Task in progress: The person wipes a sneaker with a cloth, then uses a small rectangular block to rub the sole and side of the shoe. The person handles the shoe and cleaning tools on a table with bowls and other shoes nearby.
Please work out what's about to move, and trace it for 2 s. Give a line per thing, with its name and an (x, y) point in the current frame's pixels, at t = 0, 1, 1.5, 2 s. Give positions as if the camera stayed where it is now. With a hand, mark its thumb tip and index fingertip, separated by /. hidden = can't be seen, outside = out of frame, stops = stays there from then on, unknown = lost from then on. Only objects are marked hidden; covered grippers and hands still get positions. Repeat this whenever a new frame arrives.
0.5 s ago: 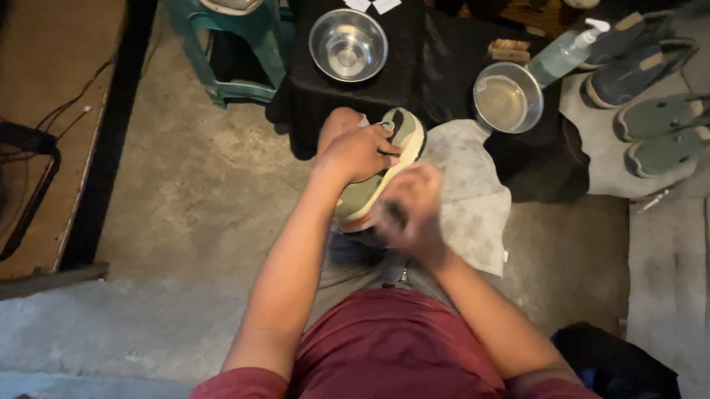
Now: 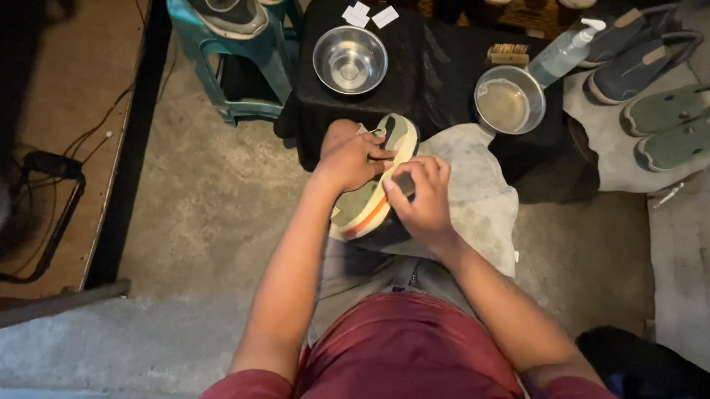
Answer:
small dark rectangular block: (404, 185) (381, 226) (393, 212) (386, 221)
right hand: (386, 183)/(398, 177) (352, 247)/(365, 226) (368, 223)/(380, 203) (358, 235)/(371, 214)

